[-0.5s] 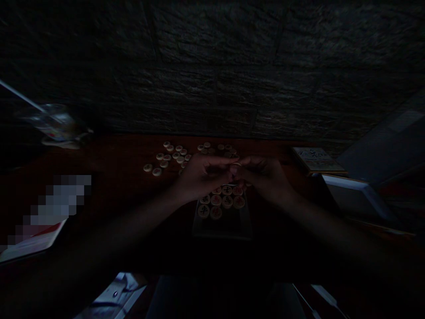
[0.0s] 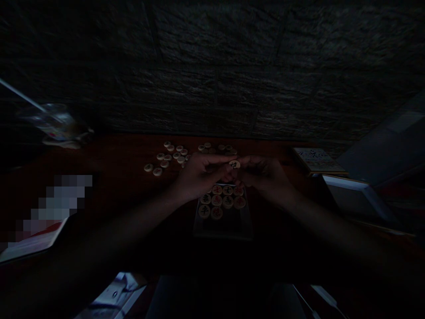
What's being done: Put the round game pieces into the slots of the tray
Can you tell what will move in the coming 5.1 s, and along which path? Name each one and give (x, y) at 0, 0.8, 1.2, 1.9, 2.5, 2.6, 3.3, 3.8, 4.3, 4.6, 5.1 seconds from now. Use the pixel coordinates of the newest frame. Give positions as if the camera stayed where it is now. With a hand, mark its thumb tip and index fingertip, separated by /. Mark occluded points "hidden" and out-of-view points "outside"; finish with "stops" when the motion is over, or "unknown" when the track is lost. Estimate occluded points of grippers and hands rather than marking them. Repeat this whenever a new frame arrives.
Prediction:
left hand: (235, 167)/(240, 158) (242, 181)/(245, 170) (236, 170)/(239, 156) (236, 169)/(240, 153) (237, 168)/(242, 161) (238, 168)/(244, 162) (237, 180)/(246, 160) (242, 176)/(249, 160) (235, 165)/(241, 158) stops
right hand: (230, 176)/(229, 170) (230, 171)/(236, 177) (235, 162)/(234, 171) (233, 166)/(231, 160) (231, 169)/(237, 166) (231, 168)/(237, 170) (229, 173)/(235, 171) (233, 166)/(233, 172) (232, 176)/(234, 169) (231, 169)/(236, 172) (233, 171)/(235, 171)

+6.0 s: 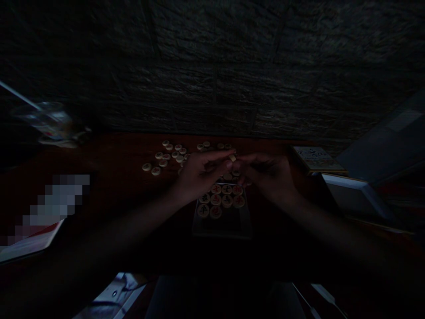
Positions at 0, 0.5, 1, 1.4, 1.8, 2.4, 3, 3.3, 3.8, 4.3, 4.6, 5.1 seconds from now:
round wooden chess piece: (232, 159) (231, 163) (234, 169) (227, 202) (226, 212) stops
round wooden chess piece: hidden hidden hidden (219, 173) (219, 173) (219, 173) (219, 173) (219, 173) (219, 173) (219, 174) (219, 166) (229, 165)
left hand: (236, 164)/(238, 151) (235, 159)/(243, 155) (235, 162)/(240, 152) (221, 152)/(228, 159) (221, 155)/(228, 161) (221, 155)/(229, 161) (221, 153)/(227, 161) (207, 142)/(212, 147) (220, 169)/(223, 167) (223, 173)/(223, 174) (223, 167)/(221, 167) (232, 165)/(233, 159)
right hand: (232, 166)/(233, 165) (233, 171)/(233, 157) (233, 174)/(231, 165) (230, 213)/(221, 202) (231, 221)/(222, 217) (232, 220)/(232, 227) (230, 221)/(224, 225) (244, 165)/(239, 168) (245, 161)/(238, 161) (244, 162)/(236, 161) (243, 160)/(236, 161) (233, 166)/(229, 162)

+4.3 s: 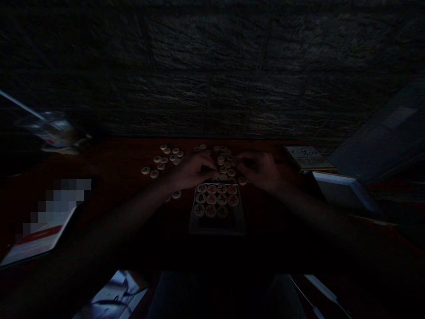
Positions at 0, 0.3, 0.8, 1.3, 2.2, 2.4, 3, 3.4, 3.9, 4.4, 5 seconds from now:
round wooden chess piece: (215, 175) (215, 167) (223, 166) (226, 166) (226, 166) (227, 168) (227, 164) (231, 165) (229, 165) (226, 162) (226, 162)
left hand: (219, 174)/(220, 175) (219, 168)/(218, 168) (227, 166)/(228, 161) (230, 172)/(230, 161) (230, 166)/(229, 160) (234, 174)/(234, 164) (229, 164)/(231, 156) (232, 174)/(234, 160) (233, 173)/(233, 161) (230, 163)/(229, 156) (231, 168)/(230, 156)
right hand: (238, 163)/(231, 163) (237, 161)/(231, 162) (227, 167)/(224, 163) (225, 167)/(226, 166) (223, 172)/(226, 166) (223, 169)/(229, 168) (224, 169)/(227, 162) (224, 167)/(229, 166) (225, 165)/(229, 167) (225, 172)/(227, 161) (229, 162)/(229, 157)

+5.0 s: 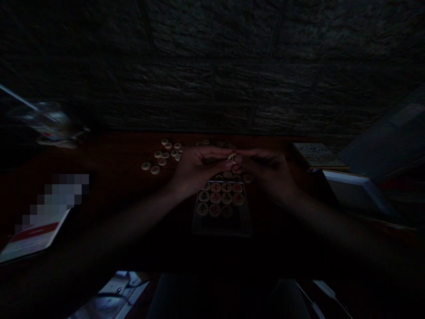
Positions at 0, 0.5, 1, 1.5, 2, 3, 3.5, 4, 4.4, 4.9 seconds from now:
left hand: (237, 164)/(236, 153) (235, 159)/(235, 150) (234, 156)/(235, 152) (236, 163)/(233, 154) (235, 164)/(231, 153) (231, 153)/(233, 151) (235, 165)/(233, 158) (235, 162)/(235, 155) (232, 161)/(237, 158) (239, 167)/(238, 156)
right hand: (236, 158)/(235, 154) (236, 157)/(234, 152) (232, 163)/(233, 152) (231, 169)/(232, 153) (230, 171)/(230, 153) (234, 160)/(232, 153) (231, 165)/(232, 159) (231, 165)/(228, 160) (230, 170)/(232, 164) (234, 158)/(231, 166)

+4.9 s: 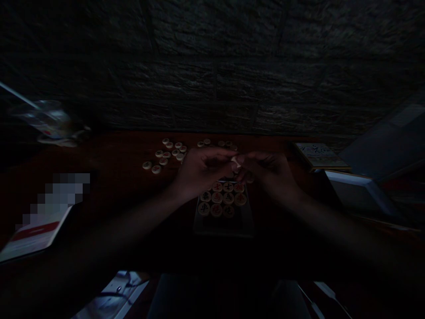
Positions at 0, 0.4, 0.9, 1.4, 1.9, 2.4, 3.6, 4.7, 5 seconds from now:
left hand: (241, 167)/(240, 156) (236, 158)/(238, 152) (238, 168)/(240, 154) (240, 169)/(242, 156) (240, 170)/(242, 158) (240, 168)/(242, 155) (239, 170)/(242, 158) (238, 158)/(242, 158) (235, 156)/(241, 159)
right hand: (236, 158)/(233, 166) (234, 166)/(231, 161) (233, 167)/(234, 163) (235, 161)/(234, 165) (235, 163)/(235, 166) (236, 163)/(233, 164) (234, 163)/(234, 166) (235, 171)/(229, 156) (235, 168)/(229, 157)

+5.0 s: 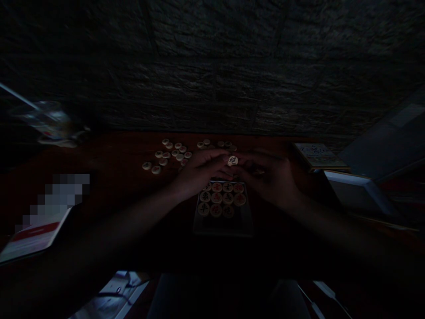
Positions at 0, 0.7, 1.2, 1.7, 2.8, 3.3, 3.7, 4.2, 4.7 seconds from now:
round wooden chess piece: (233, 161) (233, 163) (227, 193) (239, 210) hidden hidden (240, 210) hidden hidden
left hand: (235, 156)/(241, 159) (234, 158)/(232, 155) (225, 150)/(227, 157) (225, 152)/(229, 158) (224, 154)/(227, 158) (203, 140)/(198, 155) (205, 144)/(193, 159) stops
right hand: (235, 169)/(229, 157) (234, 171)/(229, 162) (228, 204)/(222, 193) (234, 218)/(227, 213) (239, 201)/(234, 199) (255, 155)/(250, 162) (254, 152)/(251, 161) (251, 154)/(251, 164) (250, 155)/(249, 164)

